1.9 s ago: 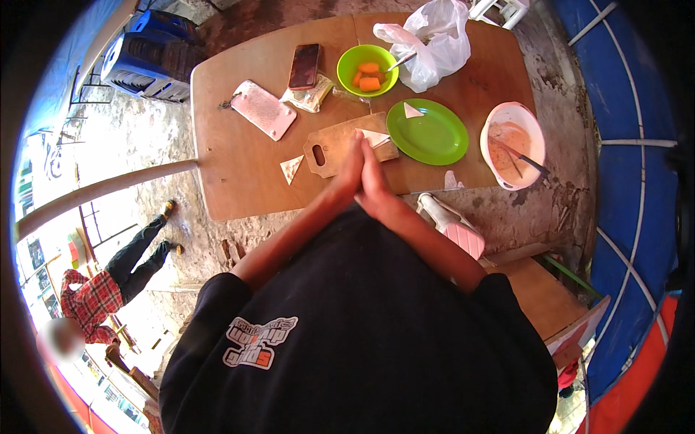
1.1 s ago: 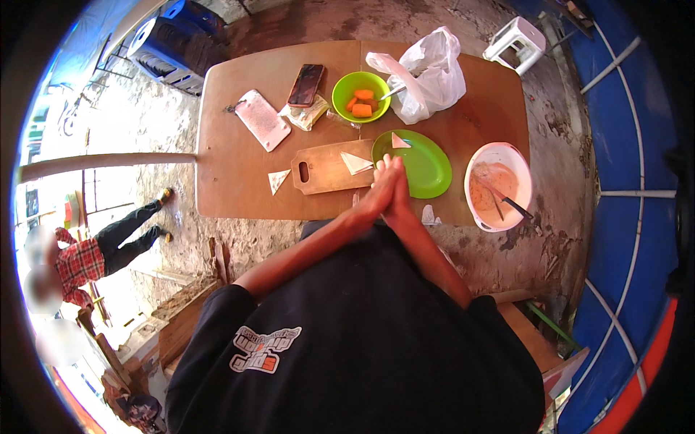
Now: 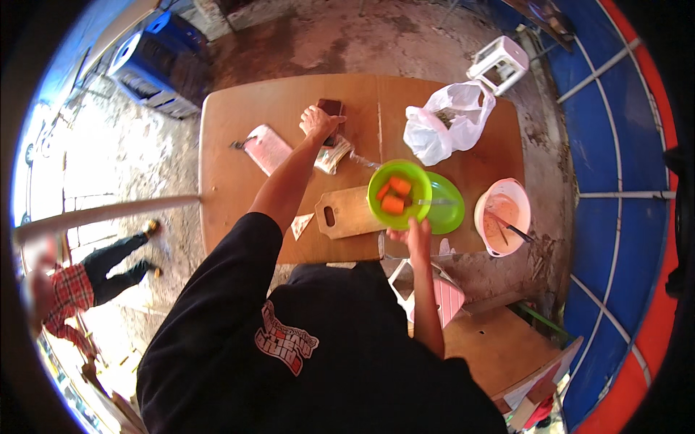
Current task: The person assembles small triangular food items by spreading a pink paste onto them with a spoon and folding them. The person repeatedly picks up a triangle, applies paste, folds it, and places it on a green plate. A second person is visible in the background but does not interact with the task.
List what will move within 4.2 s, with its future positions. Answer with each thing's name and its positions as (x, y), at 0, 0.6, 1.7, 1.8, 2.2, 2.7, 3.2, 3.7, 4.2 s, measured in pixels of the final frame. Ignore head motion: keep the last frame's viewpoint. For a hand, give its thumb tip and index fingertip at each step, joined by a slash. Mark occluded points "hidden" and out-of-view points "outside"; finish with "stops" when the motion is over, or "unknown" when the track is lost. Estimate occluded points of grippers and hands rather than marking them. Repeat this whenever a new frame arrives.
green bowl with carrot pieces and spoon: (400, 194) (381, 236) (255, 204) (254, 205) (239, 209) stops
dark smartphone: (329, 115) (282, 144) (224, 217) (225, 215) (226, 230) (230, 230) (231, 238) stops
left hand: (345, 120)/(312, 109) (296, 117)/(291, 115) (240, 197)/(215, 194) (239, 199)/(214, 194) (220, 201)/(219, 195) (210, 211)/(209, 207) (256, 236)/(247, 238) (289, 231)/(277, 233) (291, 231)/(284, 232)
right hand: (410, 216)/(407, 207) (393, 260)/(391, 255) (284, 204)/(285, 199) (282, 203)/(283, 200) (260, 206)/(269, 205) (347, 231)/(343, 235) (424, 230)/(424, 239) (490, 219)/(495, 217) (499, 227)/(500, 225)

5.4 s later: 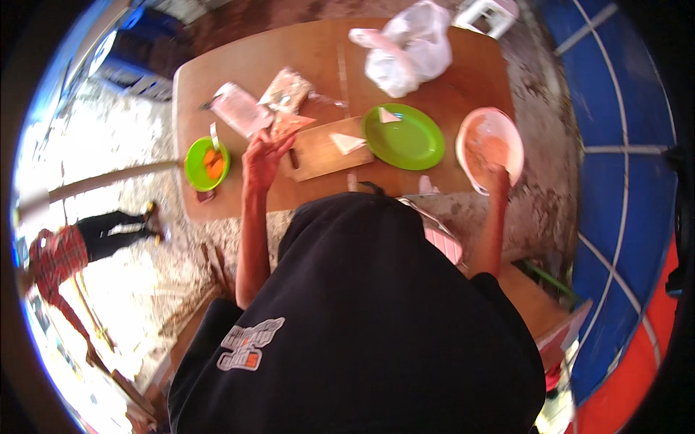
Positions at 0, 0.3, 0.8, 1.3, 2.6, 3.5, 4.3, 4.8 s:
black-handled knife: (486, 163) (481, 162) (474, 158) (467, 159) (459, 124) (444, 135) (447, 133) (438, 144)
triangular wrapper piece: (288, 125) (338, 117) (380, 126) (389, 120) (433, 134) (420, 127) (418, 123) (415, 120)
left hand: (265, 142)/(267, 143) (299, 131)/(298, 133) (338, 127)/(338, 120) (353, 131)/(358, 115) (391, 131)/(409, 123) (382, 117)/(399, 114) stops
right hand: (488, 166)/(488, 169) (484, 166)/(483, 170) (474, 164)/(473, 166) (464, 165)/(462, 166) (456, 135)/(443, 125) (459, 155)/(456, 136) (463, 155)/(458, 136) (456, 167)/(448, 144)

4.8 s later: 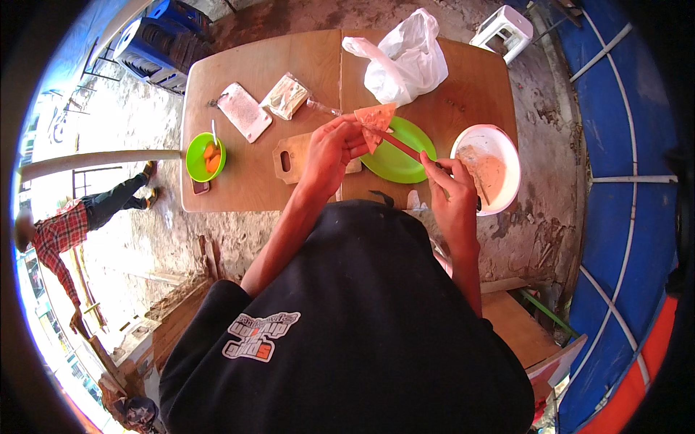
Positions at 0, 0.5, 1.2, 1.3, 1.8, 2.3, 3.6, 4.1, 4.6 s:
black-handled knife: (413, 153) (418, 162) (428, 142) (435, 144) (427, 150) (475, 161) (491, 181) stops
triangular wrapper piece: (375, 123) (370, 122) (380, 136) (377, 135) (374, 134) (374, 127) (393, 132) (383, 126) (382, 128)
left hand: (353, 122)/(371, 118) (345, 119)/(362, 119) (357, 127)/(377, 122) (354, 127)/(374, 121) (350, 125)/(365, 124) (351, 124)/(365, 113) (370, 148)/(372, 122) stops
right hand: (433, 179)/(425, 154) (435, 182)/(434, 161) (448, 162)/(445, 143) (453, 162)/(451, 143) (438, 166)/(435, 148) (479, 180)/(480, 175) (426, 139)/(420, 130) (391, 151)/(387, 139) (400, 155)/(396, 137)

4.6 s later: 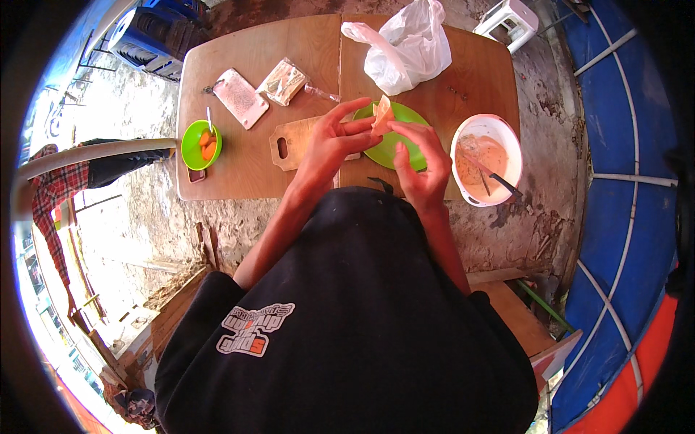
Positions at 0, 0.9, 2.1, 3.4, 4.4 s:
triangular wrapper piece: (382, 116) (393, 124) (389, 126) (387, 123) (381, 141)
left hand: (374, 134)/(370, 103) (370, 136)/(370, 123) (375, 145)/(388, 124) (374, 158)/(382, 123) (361, 148)/(362, 144)
right hand: (401, 144)/(397, 126) (398, 136)/(395, 120) (391, 137)/(388, 126) (393, 133)/(395, 119) (394, 140)/(385, 134)

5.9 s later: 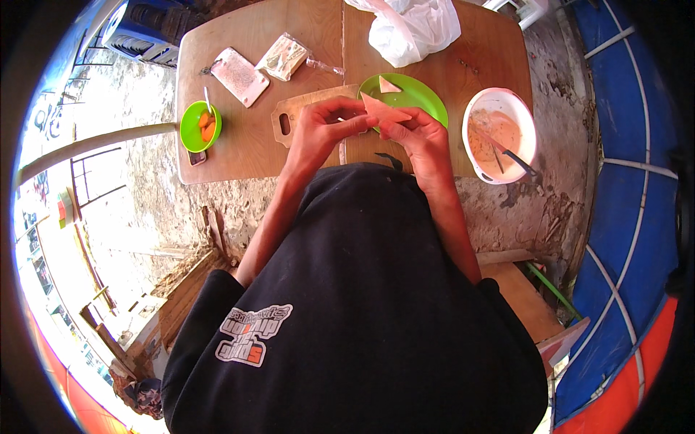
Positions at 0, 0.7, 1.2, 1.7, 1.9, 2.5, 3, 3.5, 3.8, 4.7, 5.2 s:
black-handled knife: (507, 153) (507, 153) (507, 153) (507, 153) (507, 153) (507, 153) (499, 150) (494, 145) (496, 150) (474, 166) (499, 170)
triangular wrapper piece: (382, 112) (381, 121) (414, 98) (407, 89) stops
triangular wrapper piece: (341, 110) (341, 110) (341, 110) (341, 110) (341, 110) (341, 110) (343, 113) (428, 108) (461, 136) (465, 148) (462, 128)
left hand: (368, 117)/(368, 118) (362, 131)/(359, 132) (315, 124)/(317, 141) (312, 136)/(305, 145) (314, 134)/(312, 143) (339, 115)/(344, 102) (336, 117)/(330, 112) (412, 104)/(415, 105) (449, 125)/(450, 127) (458, 139)/(455, 141) (449, 114)/(448, 114)
right hand: (388, 123)/(388, 108) (401, 134)/(395, 128) (419, 105)/(419, 104) (415, 89)/(417, 84) (417, 92)/(419, 94) (481, 153)/(472, 161) (502, 155)/(506, 153) (496, 153)/(498, 149) (495, 157)/(494, 154) (476, 159)/(471, 160) (499, 177)/(495, 169)

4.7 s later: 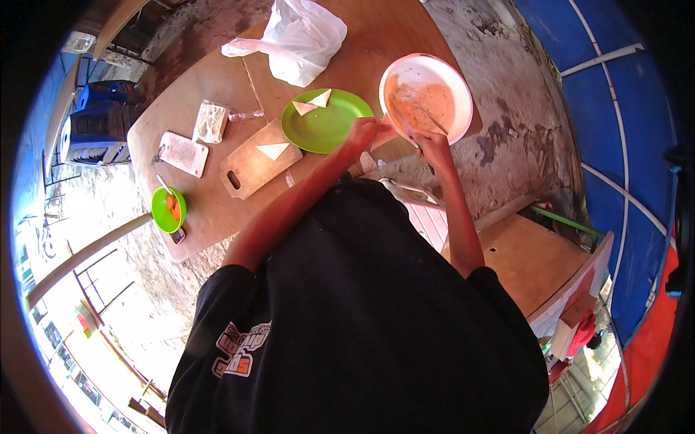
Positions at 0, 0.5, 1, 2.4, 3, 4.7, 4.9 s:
black-handled knife: (414, 141) (437, 134) (407, 139) (219, 193) (203, 204) (197, 216) (196, 216)
triangular wrapper piece: (383, 130) (370, 114) (342, 101) (97, 248) stops
left hand: (385, 124)/(386, 127) (366, 106)/(367, 106) (342, 99)/(357, 93) (161, 186)/(167, 161) (157, 189)/(163, 162) (149, 185)/(166, 156) (148, 188)/(165, 156)
right hand: (415, 134)/(412, 137) (442, 140)/(436, 135) (419, 149)/(412, 142) (228, 210)/(223, 191) (210, 220)/(205, 200) (204, 226)/(201, 215) (204, 226)/(200, 216)

